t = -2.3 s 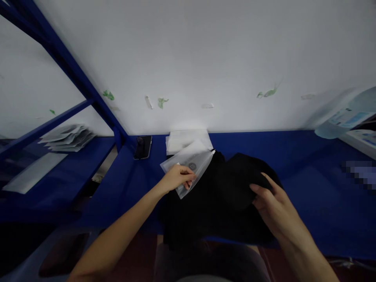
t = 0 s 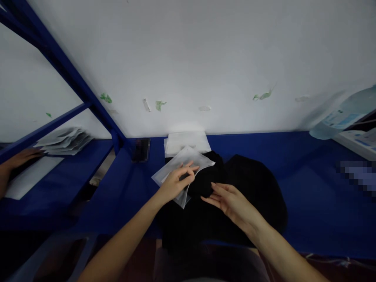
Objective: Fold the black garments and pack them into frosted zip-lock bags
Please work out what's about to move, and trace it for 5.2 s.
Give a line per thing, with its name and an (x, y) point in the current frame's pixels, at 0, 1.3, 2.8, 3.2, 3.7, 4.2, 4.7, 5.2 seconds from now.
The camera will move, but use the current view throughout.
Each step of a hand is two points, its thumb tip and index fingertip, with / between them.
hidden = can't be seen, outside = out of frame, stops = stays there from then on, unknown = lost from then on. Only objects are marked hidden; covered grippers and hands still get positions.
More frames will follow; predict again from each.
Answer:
frosted zip-lock bag with barcode label: (183, 172) (187, 178) (192, 186) (194, 187) (193, 189) (192, 186) (248, 143) (250, 142)
black garment: (201, 180) (194, 175) (192, 185) (194, 186) (193, 185) (193, 182) (248, 142) (251, 140)
left hand: (196, 176)/(195, 182) (194, 177)/(198, 185) (163, 207)/(165, 205) (168, 189)/(168, 197) (167, 192)/(165, 199) (166, 191)/(164, 199) (179, 196)/(181, 184) (178, 197)/(181, 186)
right hand: (210, 182)/(209, 188) (218, 169)/(211, 165) (229, 190)/(228, 188) (224, 185)/(226, 191) (220, 188)/(227, 195) (222, 186)/(225, 192) (273, 142)/(278, 147) (274, 147)/(278, 148)

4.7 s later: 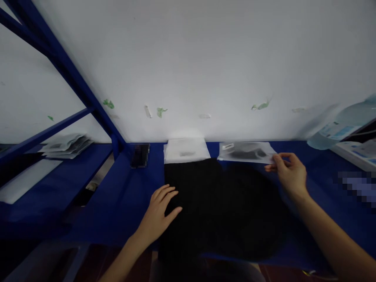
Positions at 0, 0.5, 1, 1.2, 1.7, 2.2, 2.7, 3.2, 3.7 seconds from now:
black garment: (209, 208) (209, 208) (209, 208) (205, 204) (210, 208) (216, 207) (220, 212) (219, 213) (216, 207)
left hand: (178, 204)/(179, 191) (176, 206)/(179, 194) (167, 175)/(167, 168) (168, 166)/(169, 163) (169, 205)/(173, 206) (172, 211)/(174, 212) (176, 245)/(180, 222) (168, 245)/(181, 239) (164, 213)/(168, 214)
right hand: (271, 152)/(277, 156) (272, 156)/(277, 157) (228, 158)/(226, 155) (214, 159)/(213, 157) (234, 189)/(229, 187) (239, 160)/(240, 164) (261, 186)/(254, 180) (275, 232)/(265, 213) (272, 203)/(262, 200)

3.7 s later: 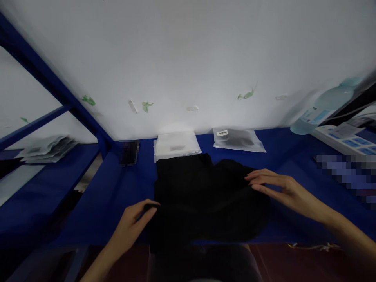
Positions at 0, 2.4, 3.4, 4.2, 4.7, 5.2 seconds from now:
black garment: (206, 197) (215, 185) (201, 187) (195, 186) (185, 187) (188, 188)
left hand: (154, 208)/(159, 208) (170, 190)/(169, 193) (170, 191)/(170, 194) (176, 190)/(175, 194) (174, 188)/(177, 193) (173, 186)/(176, 193)
right hand: (256, 188)/(248, 186) (254, 166)/(260, 164) (226, 177)/(233, 176) (214, 175)/(220, 168) (182, 203)/(175, 193) (204, 192)/(204, 183)

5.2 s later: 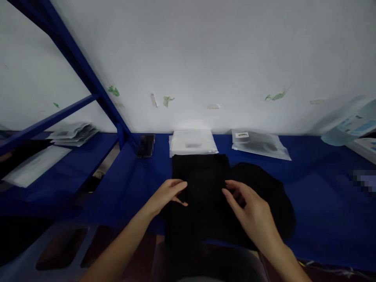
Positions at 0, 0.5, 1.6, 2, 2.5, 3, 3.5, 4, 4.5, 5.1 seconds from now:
black garment: (205, 186) (200, 185) (207, 179) (207, 181) (210, 181) (215, 183) (214, 179) (211, 180) (208, 174) (199, 163)
frosted zip-lock bag: (193, 143) (193, 143) (193, 143) (193, 143) (193, 143) (195, 152) (192, 159) (190, 157) (191, 159) (192, 164)
left hand: (189, 182)/(191, 190) (191, 188)/(193, 185) (201, 148)/(202, 146) (181, 148)/(183, 150) (188, 149)/(188, 148) (194, 164)/(198, 167) (197, 172)/(199, 172) (197, 170)/(198, 174) (199, 169)/(199, 174) (203, 172)/(205, 176)
right hand: (222, 193)/(222, 183) (211, 188)/(213, 182) (208, 185)/(216, 197) (211, 187)/(218, 199) (212, 188)/(220, 200) (220, 190)/(230, 205) (214, 182)/(212, 184) (212, 186)/(212, 183) (208, 177)/(208, 175) (206, 168)/(201, 171)

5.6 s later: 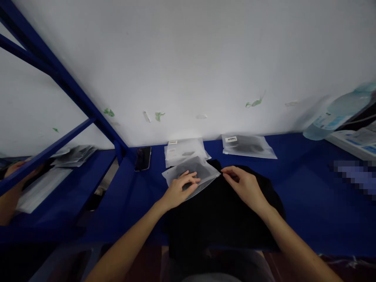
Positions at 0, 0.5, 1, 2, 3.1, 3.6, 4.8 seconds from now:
black garment: (193, 172) (193, 176) (186, 176) (194, 178) (217, 160) (245, 140) (246, 138)
frosted zip-lock bag: (191, 175) (190, 180) (184, 179) (194, 179) (220, 163) (245, 140) (247, 141)
black garment: hidden hidden hidden hidden (207, 206) (207, 206) (213, 199)
left hand: (197, 183)/(200, 186) (192, 174)/(197, 173) (208, 180)/(207, 185) (166, 191)/(167, 195) (178, 191)/(175, 178) (178, 191)/(176, 178) (197, 163)/(198, 164)
right hand: (222, 176)/(218, 173) (218, 175)/(214, 174) (214, 179)/(212, 180) (227, 177)/(224, 175) (241, 156)/(241, 158) (265, 139)/(270, 143) (241, 168)/(240, 164)

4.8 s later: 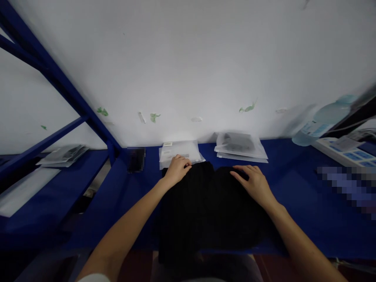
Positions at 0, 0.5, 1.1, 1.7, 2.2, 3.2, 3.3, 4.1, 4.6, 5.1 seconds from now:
black garment: (206, 202) (208, 205) (209, 208) (209, 213) (209, 214) (208, 208) (208, 208) (210, 206) (211, 205) (220, 199)
left hand: (191, 165)/(192, 167) (190, 184)/(199, 185) (189, 215)/(193, 207) (179, 269)/(187, 235) (170, 247)/(180, 244) (170, 183)/(170, 183) (169, 183)/(170, 183) (168, 191)/(166, 185) (169, 187)/(169, 185) (174, 184)/(171, 181)
right hand: (233, 171)/(233, 168) (240, 179)/(234, 177) (251, 200)/(247, 201) (256, 235)/(248, 217) (259, 227)/(252, 220) (239, 181)/(248, 186) (239, 182)/(248, 187) (257, 192)/(259, 187) (264, 196)/(263, 193) (277, 190)/(276, 191)

